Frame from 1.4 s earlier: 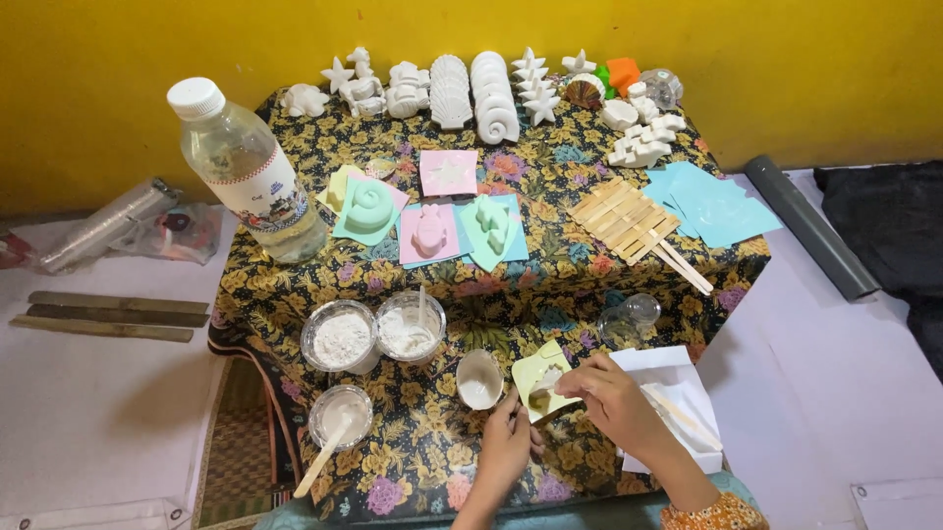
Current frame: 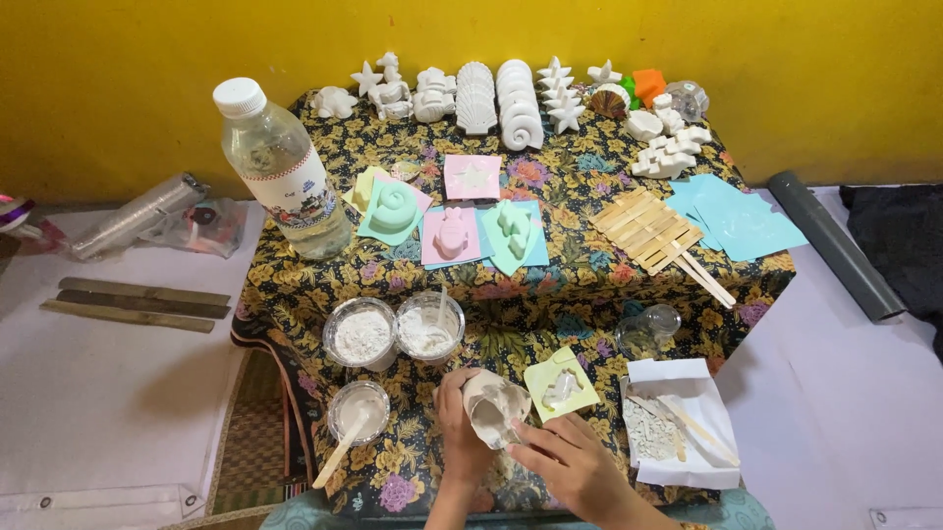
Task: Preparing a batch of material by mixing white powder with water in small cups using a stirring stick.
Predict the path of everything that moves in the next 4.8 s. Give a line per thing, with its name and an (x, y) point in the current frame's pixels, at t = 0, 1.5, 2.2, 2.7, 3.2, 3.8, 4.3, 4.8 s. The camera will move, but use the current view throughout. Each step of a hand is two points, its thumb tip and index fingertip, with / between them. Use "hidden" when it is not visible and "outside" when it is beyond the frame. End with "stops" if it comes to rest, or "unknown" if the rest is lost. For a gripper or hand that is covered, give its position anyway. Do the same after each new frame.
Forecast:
white paper mixing cup: (494, 408) (460, 401) (454, 398) (458, 399) (458, 394) (456, 405) (497, 414) (525, 424)
clear plastic stirring spoon: (501, 425) (487, 402) (486, 395) (487, 396) (486, 399) (486, 402) (509, 427) (546, 438)
clear plastic powder spoon: (441, 311) (449, 308) (457, 363) (445, 313) (469, 395) (450, 308) stops
left hand: (500, 395)/(476, 375) (486, 415)/(451, 387) (482, 407)/(443, 381) (481, 413)/(448, 384) (482, 404)/(446, 377) (482, 409)/(443, 382) (514, 417)/(484, 387) (539, 428)/(515, 394)
right hand: (520, 450)/(513, 445) (479, 270)/(467, 290) (486, 362)/(475, 364) (469, 283)/(462, 302) (492, 360)/(481, 372) (479, 320)/(486, 263) (530, 443)/(511, 426) (563, 440)/(549, 434)

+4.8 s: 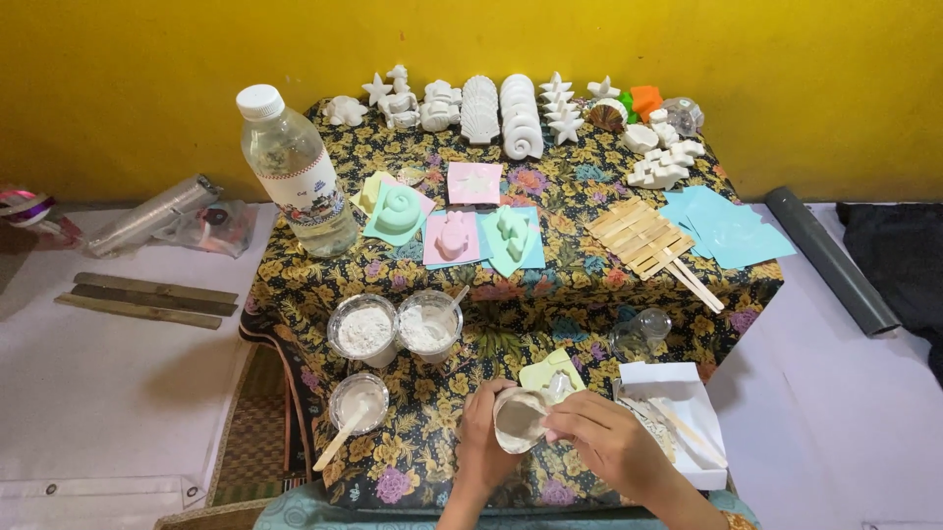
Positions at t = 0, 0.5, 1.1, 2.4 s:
right hand: (555, 429)/(542, 424) (538, 454)/(531, 450) (550, 459)/(542, 445) (568, 446)/(559, 433)

